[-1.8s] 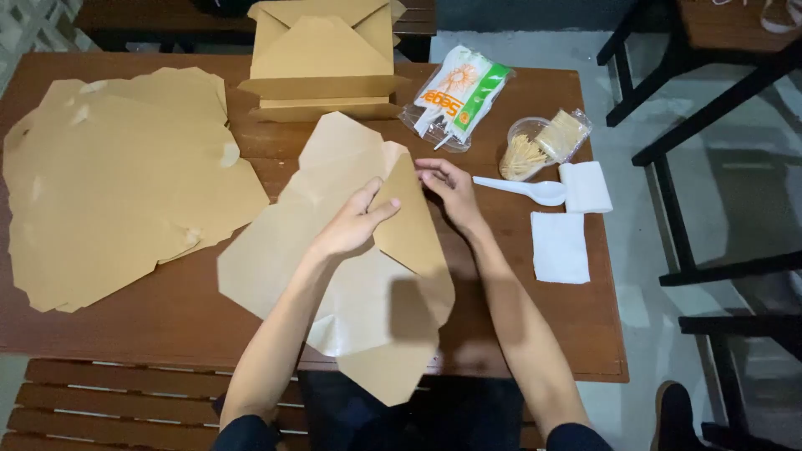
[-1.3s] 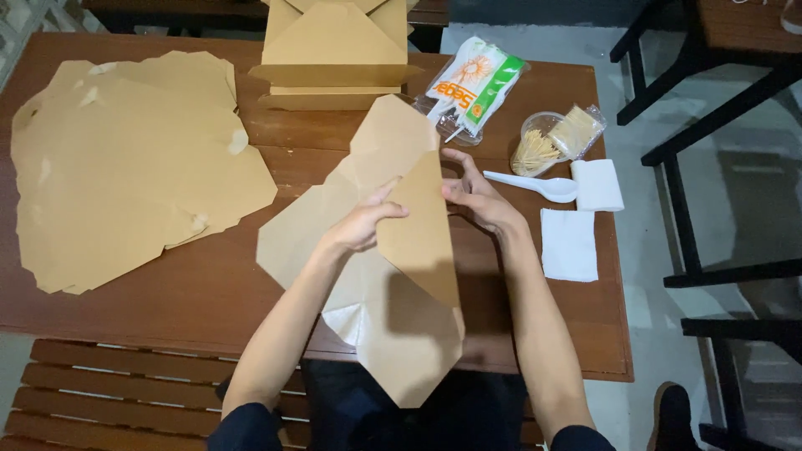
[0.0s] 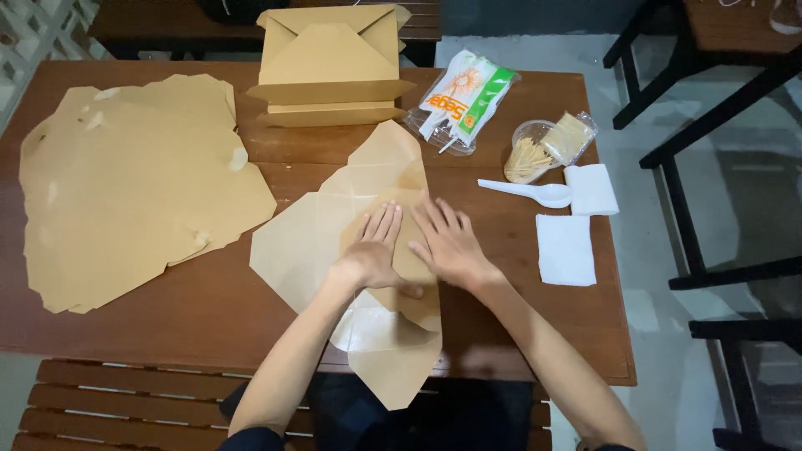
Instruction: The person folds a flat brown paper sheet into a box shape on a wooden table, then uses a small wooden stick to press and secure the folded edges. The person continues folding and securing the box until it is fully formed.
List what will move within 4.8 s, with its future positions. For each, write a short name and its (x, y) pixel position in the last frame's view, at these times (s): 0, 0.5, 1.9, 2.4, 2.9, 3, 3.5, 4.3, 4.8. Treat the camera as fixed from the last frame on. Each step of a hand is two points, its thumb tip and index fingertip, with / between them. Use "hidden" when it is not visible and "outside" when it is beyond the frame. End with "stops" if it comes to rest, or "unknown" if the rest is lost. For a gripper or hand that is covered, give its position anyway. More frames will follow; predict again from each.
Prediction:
right hand: (410, 243)/(414, 212) (462, 329)/(432, 297) (451, 327)/(434, 287) (461, 312)/(435, 287) (451, 302)/(432, 277) (451, 303)/(432, 278) (450, 301)/(432, 277) (454, 290)/(433, 263) (453, 286)/(432, 259)

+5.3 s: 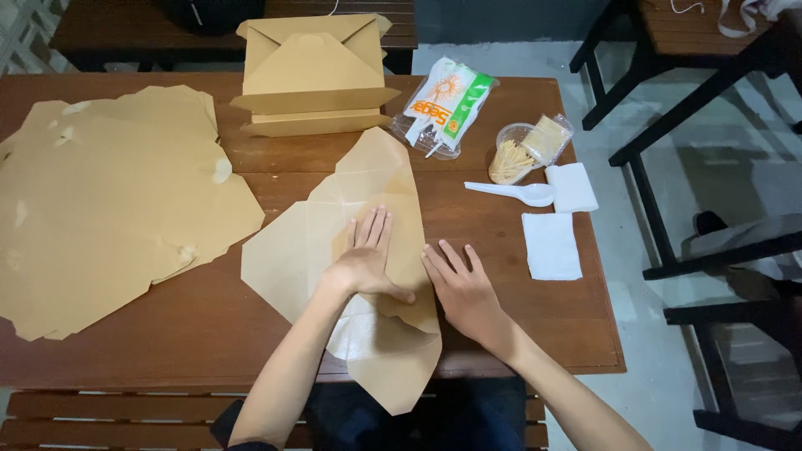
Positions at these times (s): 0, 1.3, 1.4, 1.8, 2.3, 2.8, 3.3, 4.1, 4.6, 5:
right hand: (447, 282)/(425, 257) (446, 260)/(421, 227) (445, 256)/(421, 224) (443, 249)/(420, 220) (438, 236)/(417, 207) (435, 230)/(416, 201) (438, 238)/(419, 213) (448, 303)/(429, 276) (466, 324)/(433, 297) (470, 335)/(433, 305)

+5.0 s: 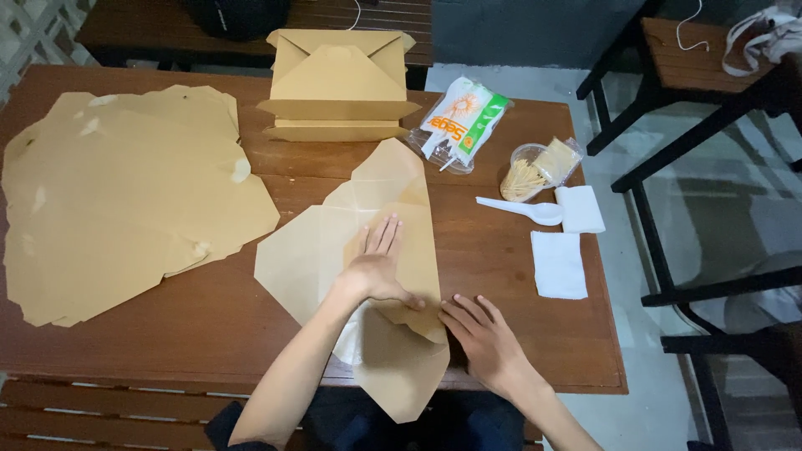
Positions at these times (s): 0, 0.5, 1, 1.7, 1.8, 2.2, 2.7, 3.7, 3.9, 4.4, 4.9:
right hand: (477, 346)/(442, 313) (468, 344)/(438, 312) (465, 339)/(439, 304) (465, 317)/(435, 281) (466, 312)/(436, 275) (468, 292)/(432, 254) (459, 273)/(429, 235) (447, 254)/(424, 216) (449, 254)/(425, 217) (457, 275)/(427, 237) (468, 314)/(435, 279)

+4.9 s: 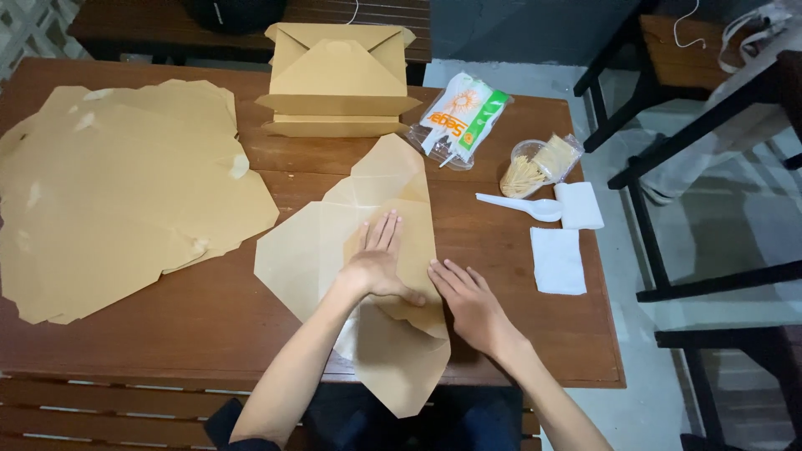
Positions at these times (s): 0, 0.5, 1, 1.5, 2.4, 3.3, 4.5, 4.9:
brown paper box sheet with glossy pale lining: (370, 271) (369, 271) (370, 272) (370, 270) (377, 288) (375, 294) (381, 297) (387, 302)
left hand: (430, 307)/(398, 223) (424, 307)/(398, 219) (426, 291)/(401, 223) (407, 232)/(387, 191) (407, 190)/(426, 195) (413, 195)/(411, 184) (395, 210)/(421, 194) (424, 231)/(419, 220)
right hand: (468, 310)/(434, 275) (480, 343)/(437, 306) (465, 295)/(433, 268) (426, 208)/(435, 179) (433, 207)/(437, 188) (437, 205)/(443, 217) (433, 206)/(432, 209) (429, 217)/(430, 214)

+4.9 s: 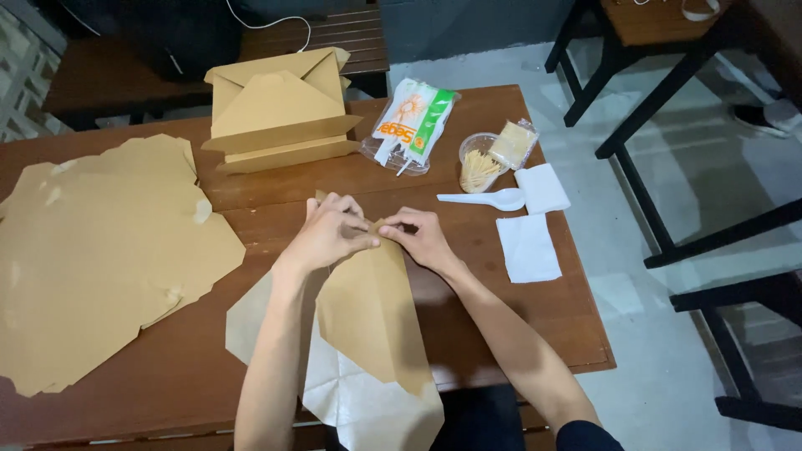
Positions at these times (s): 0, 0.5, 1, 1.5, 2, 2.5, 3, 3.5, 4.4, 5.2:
left hand: (375, 246)/(371, 236) (371, 227)/(369, 234) (365, 228)/(364, 234) (366, 227)/(364, 233) (367, 227)/(365, 234) (369, 229)/(368, 235) (372, 231)/(370, 236) (374, 231)/(371, 235) (361, 226)/(360, 235) (357, 224)/(355, 234)

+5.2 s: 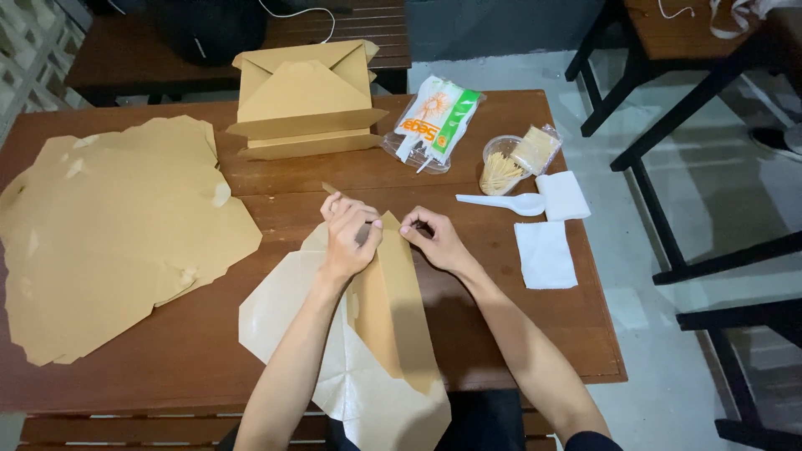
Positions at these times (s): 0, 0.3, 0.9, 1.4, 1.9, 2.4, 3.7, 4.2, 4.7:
left hand: (380, 217)/(377, 227) (383, 219)/(381, 228) (385, 221)/(382, 229) (387, 221)/(384, 229) (390, 223)/(386, 230) (391, 224)/(387, 230) (396, 225)/(392, 232) (393, 223)/(390, 231) (376, 215)/(375, 225)

